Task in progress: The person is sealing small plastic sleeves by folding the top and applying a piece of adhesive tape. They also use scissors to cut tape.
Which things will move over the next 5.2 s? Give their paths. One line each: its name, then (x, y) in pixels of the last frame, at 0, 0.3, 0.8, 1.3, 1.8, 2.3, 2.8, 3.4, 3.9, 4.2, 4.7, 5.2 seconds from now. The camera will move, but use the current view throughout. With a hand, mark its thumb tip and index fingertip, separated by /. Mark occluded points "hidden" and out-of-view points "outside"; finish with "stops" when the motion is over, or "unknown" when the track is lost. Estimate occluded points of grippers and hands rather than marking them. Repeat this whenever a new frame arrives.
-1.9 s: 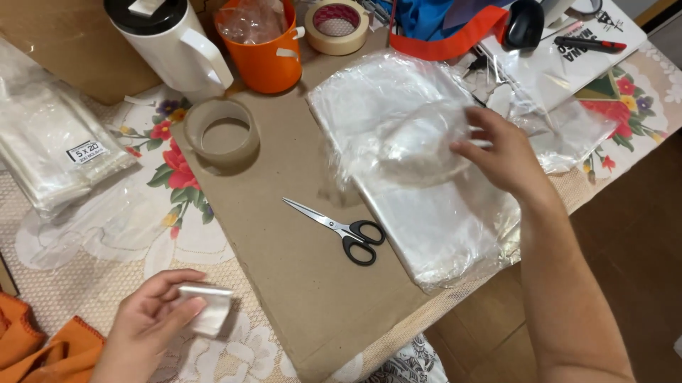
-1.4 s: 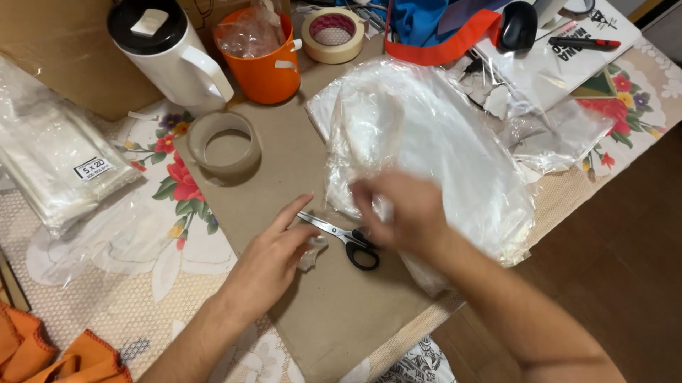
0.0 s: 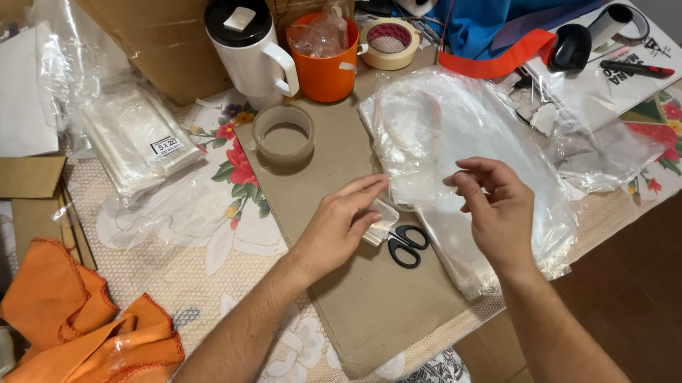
folded bundle of plastic sleeves: (379, 223) (383, 226) (377, 233) (378, 231) (376, 228) (282, 327) outside outside (162, 358) outside outside (215, 345)
small clear plastic sleeve: hidden hidden hidden hidden (407, 188) (320, 232) (216, 325) (216, 334) (261, 280) (246, 273) (238, 245) (256, 253)
left hand: (379, 213)/(389, 178) (383, 217)/(393, 181) (379, 221)/(391, 187) (379, 221)/(389, 188) (378, 218)/(389, 184) (282, 324)/(299, 273) outside/(186, 316) outside/(186, 317) (167, 350)/(183, 303) outside/(230, 329) outside/(204, 320) (208, 343)/(206, 288)
right hand: (459, 175)/(460, 165) (442, 205)/(435, 205) (417, 193)/(412, 188) (410, 192)/(414, 200) (426, 185)/(423, 178) (345, 224)/(346, 209) (249, 275)/(232, 230) (256, 305)/(247, 277) (267, 274)/(267, 259) (249, 284)/(249, 258) (261, 243)/(262, 258) (266, 251)/(265, 239)

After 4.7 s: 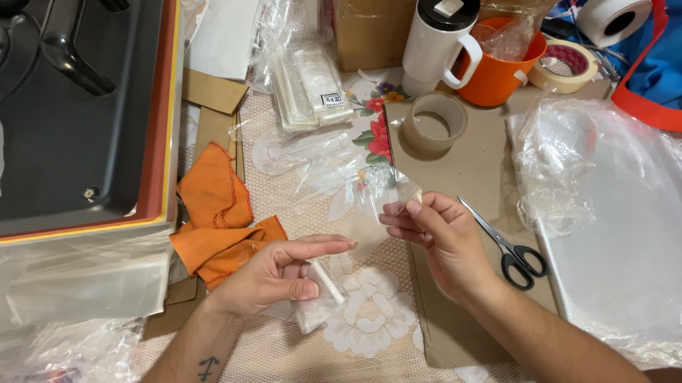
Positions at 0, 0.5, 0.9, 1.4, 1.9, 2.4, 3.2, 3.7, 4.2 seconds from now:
folded bundle of plastic sleeves: (318, 297) (331, 277) (357, 254) (376, 248) (370, 238) (380, 226) (423, 193) (422, 194) (424, 201)
small clear plastic sleeve: (390, 198) (376, 216) (378, 197) (378, 197) (378, 197) (378, 197) (384, 200) (395, 201) (411, 216)
left hand: (321, 291)/(345, 250) (330, 272)/(333, 227) (356, 254)/(347, 201) (372, 255)/(375, 231) (365, 238)/(366, 223) (377, 232)/(366, 209) (385, 198)/(385, 185) (398, 188)/(396, 185) (407, 195)/(412, 177)
right hand: (411, 203)/(406, 217) (386, 217)/(386, 207) (367, 254)/(367, 236) (383, 248)/(384, 233) (393, 246)/(375, 236) (382, 240)/(383, 215) (428, 194)/(421, 181) (426, 197)/(421, 183) (424, 202)/(421, 188)

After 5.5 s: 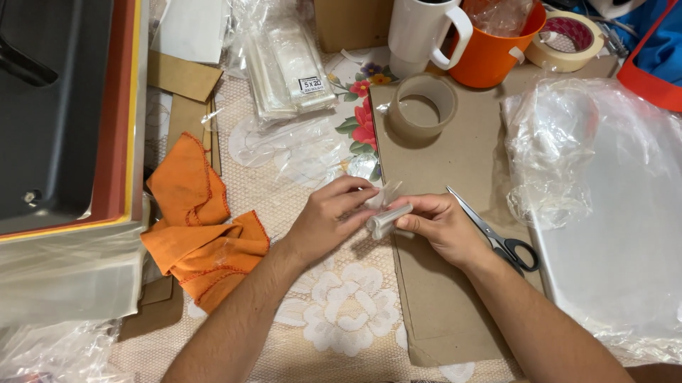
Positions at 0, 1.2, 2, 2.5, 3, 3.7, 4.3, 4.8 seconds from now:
folded bundle of plastic sleeves: (389, 220) (385, 215) (383, 233) (412, 215) (408, 221) (378, 241) (365, 243) (360, 246)
small clear plastic sleeve: (383, 198) (371, 184) (373, 208) (380, 205) (379, 210) (372, 213) (373, 212) hidden
left hand: (374, 207)/(380, 191) (359, 189)/(342, 166) (379, 210)/(362, 191) (380, 214)/(375, 205) (373, 213)/(370, 201) (368, 201)/(370, 196) (372, 198)/(383, 198) (382, 212)/(364, 215)
right hand: (393, 222)/(386, 205) (389, 218)/(384, 200) (385, 235)/(382, 218) (418, 217)/(420, 207) (420, 216)/(409, 213) (383, 243)/(380, 232) (381, 239)/(363, 231) (374, 247)/(362, 235)

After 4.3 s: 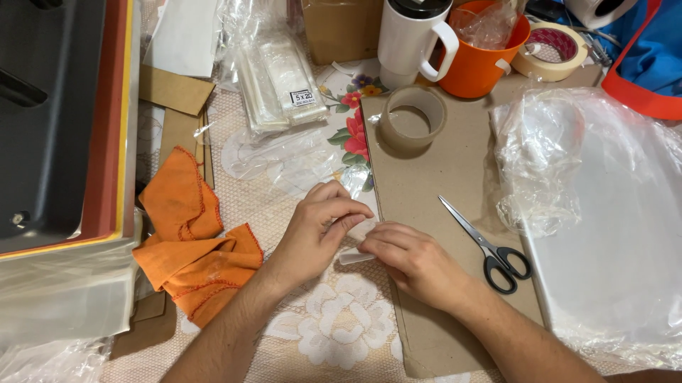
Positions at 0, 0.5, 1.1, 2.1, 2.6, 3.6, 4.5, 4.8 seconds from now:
folded bundle of plastic sleeves: (358, 256) (353, 259) (403, 231) (397, 221) (388, 223) (387, 218) (405, 213) (389, 239)
left hand: (363, 212)/(374, 212) (374, 226)/(356, 229) (364, 232)/(360, 240) (365, 227)/(364, 228) (383, 234)/(387, 207) (383, 228)/(368, 208) (366, 221)/(377, 202) (365, 218)/(374, 211)
right hand: (374, 252)/(356, 244) (367, 260)/(355, 248) (409, 233)/(406, 215) (404, 221)/(400, 205) (391, 227)/(389, 205) (389, 228)/(388, 207) (410, 218)/(405, 197) (395, 246)/(385, 202)

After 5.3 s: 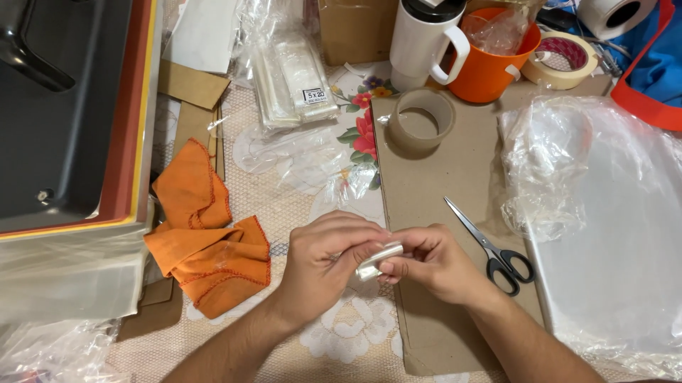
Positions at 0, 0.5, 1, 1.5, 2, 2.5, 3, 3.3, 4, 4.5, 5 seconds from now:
folded bundle of plastic sleeves: (379, 261) (436, 287) (374, 260) (375, 271) (357, 279) (438, 277) (357, 320) (383, 280) (366, 240) (348, 275) (343, 273)
small clear plastic sleeve: (377, 223) (376, 240) (367, 223) (361, 225) (349, 239) (334, 255) (351, 262) (355, 228) (324, 214) (328, 222) (333, 232)
left hand: (383, 244)/(389, 235) (360, 247)/(361, 233) (322, 221)/(319, 215) (319, 252)/(352, 217) (346, 251)/(361, 244) (337, 263)/(324, 259) (345, 270)/(341, 266) (343, 271)/(342, 210) (308, 212)/(312, 201) (338, 246)/(343, 220) (339, 256)/(328, 245)
right hand: (382, 269)/(369, 249) (436, 295)/(430, 274) (382, 269)/(376, 242) (380, 276)/(366, 259) (376, 276)/(349, 268) (479, 268)/(441, 267) (393, 318)/(353, 309) (398, 284)/(375, 263) (374, 246)/(357, 229) (360, 271)/(342, 264) (353, 263)/(332, 258)

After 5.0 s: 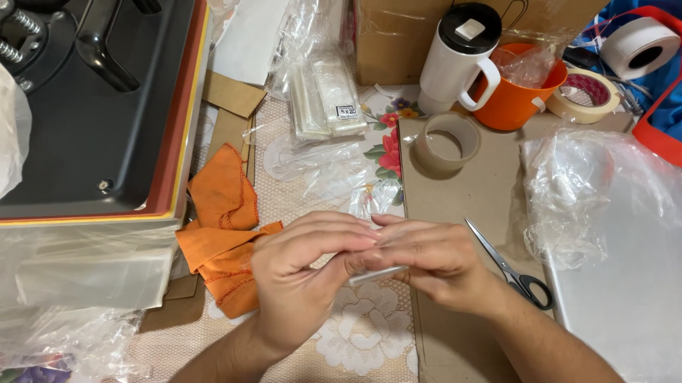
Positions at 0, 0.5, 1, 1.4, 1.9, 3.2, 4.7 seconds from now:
folded bundle of plastic sleeves: (376, 274) (446, 284) (437, 285) (423, 277) (424, 281) (417, 267) (389, 224)
small clear plastic sleeve: (377, 233) (384, 243) (390, 254) (392, 259) (394, 259) (403, 263) (392, 231)
left hand: (382, 255)/(373, 244) (384, 261)/(377, 256) (383, 268)/(380, 262) (379, 269)/(374, 263) (382, 271)/(376, 265) (406, 271)/(403, 255) (399, 236)/(408, 212)
right hand: (384, 267)/(369, 259) (481, 293)/(451, 277) (470, 280)/(449, 277) (450, 264)/(432, 270) (462, 272)/(435, 276) (445, 272)/(425, 267) (402, 239)/(398, 229)

